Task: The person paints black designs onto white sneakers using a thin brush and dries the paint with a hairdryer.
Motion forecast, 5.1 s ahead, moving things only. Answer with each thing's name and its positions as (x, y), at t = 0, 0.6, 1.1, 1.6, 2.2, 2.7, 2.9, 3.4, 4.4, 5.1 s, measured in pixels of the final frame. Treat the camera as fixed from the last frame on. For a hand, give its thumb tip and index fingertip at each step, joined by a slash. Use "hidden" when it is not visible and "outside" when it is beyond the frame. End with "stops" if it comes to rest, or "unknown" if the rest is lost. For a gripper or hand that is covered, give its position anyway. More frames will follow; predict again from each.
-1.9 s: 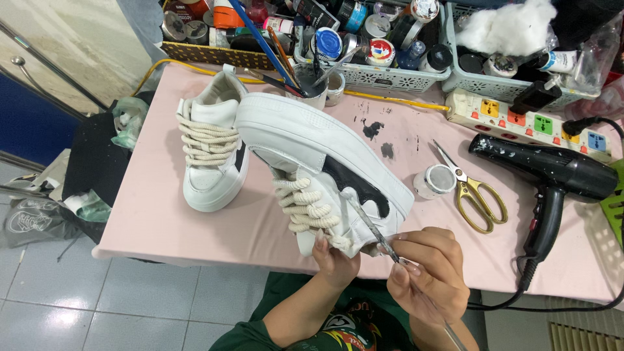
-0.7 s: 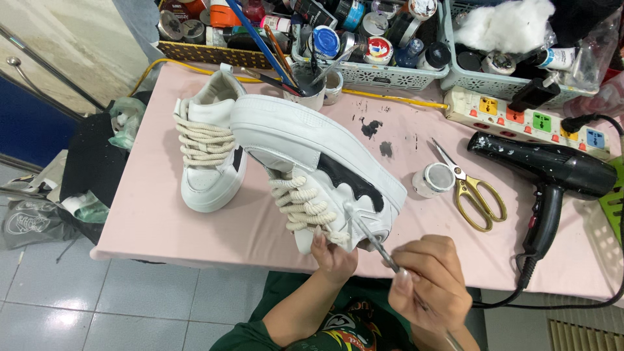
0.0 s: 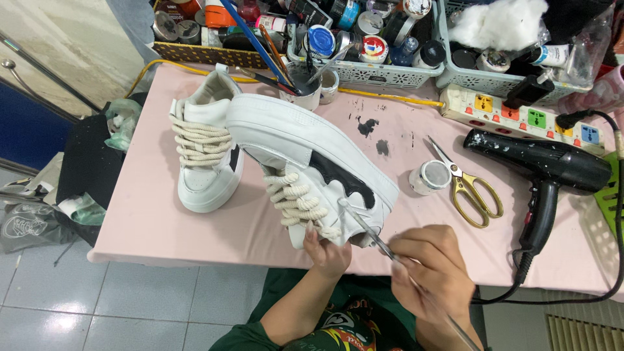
white sneaker with black wavy design: (313, 168) (312, 166) (313, 166) (325, 154) (363, 132) (382, 80) (390, 88) (396, 91) (398, 95) (398, 96)
thin silver paintbrush: (406, 269) (424, 277) (427, 277) (494, 269) (576, 191) (582, 89) (553, 106) (531, 117) (543, 118) (553, 116)
left hand: (310, 228)/(322, 203) (304, 231)/(312, 202) (303, 229)/(313, 199) (287, 192)/(306, 165) (328, 104)/(347, 110) (349, 51)/(367, 62) (357, 61)/(373, 68) (362, 70)/(377, 82) (364, 74)/(378, 90) (364, 76)/(378, 92)
right hand: (392, 257)/(402, 266) (417, 258)/(431, 271) (415, 257)/(429, 277) (495, 254)/(513, 262) (586, 194)/(576, 202) (567, 85)/(570, 92) (533, 99)/(542, 99) (493, 117)/(504, 117) (516, 106)/(532, 108) (526, 101)/(540, 105)

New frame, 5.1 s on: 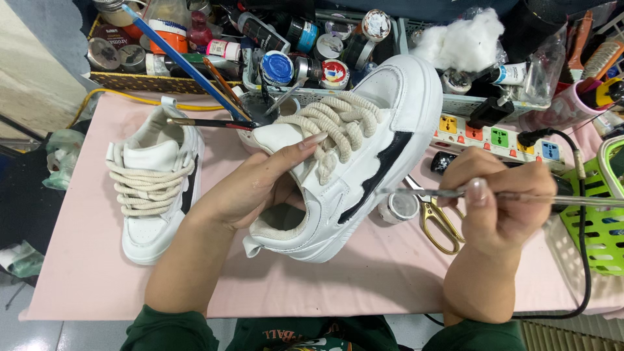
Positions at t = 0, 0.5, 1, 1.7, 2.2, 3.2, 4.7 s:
white sneaker with black wavy design: (347, 159) (348, 160) (350, 162) (345, 162) (342, 157) (297, 183) (316, 199)
thin silver paintbrush: (507, 196) (513, 199) (518, 196) (547, 235) (478, 292) hidden (390, 306)
black hairdryer: (444, 163) (444, 163) (444, 163) (444, 163) (444, 163) (444, 163) (544, 247)
left hand: (306, 143)/(328, 149) (309, 144)/(330, 152) (310, 146)/(330, 154) (300, 126)/(328, 128) (291, 119)/(323, 123) (254, 181)/(276, 170) (289, 197)/(306, 189)
right hand: (479, 178)/(494, 182) (494, 177)/(510, 183) (491, 177)/(508, 183) (549, 219)/(564, 215) (427, 232)/(441, 248) (406, 251)/(409, 246) (507, 263)/(533, 250)

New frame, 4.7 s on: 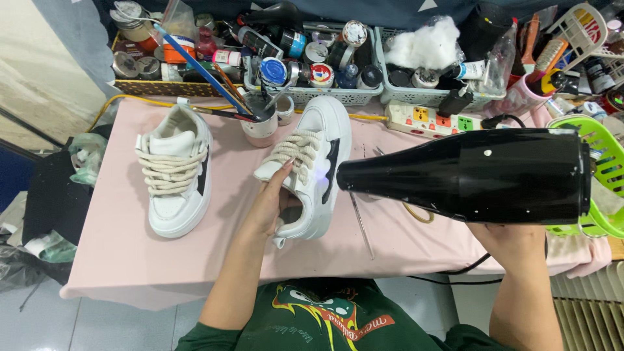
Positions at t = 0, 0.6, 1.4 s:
black hairdryer: (478, 177) (461, 182) (435, 195)
right hand: (463, 207)/(481, 194) (456, 205)/(474, 182) (449, 207)/(460, 185)

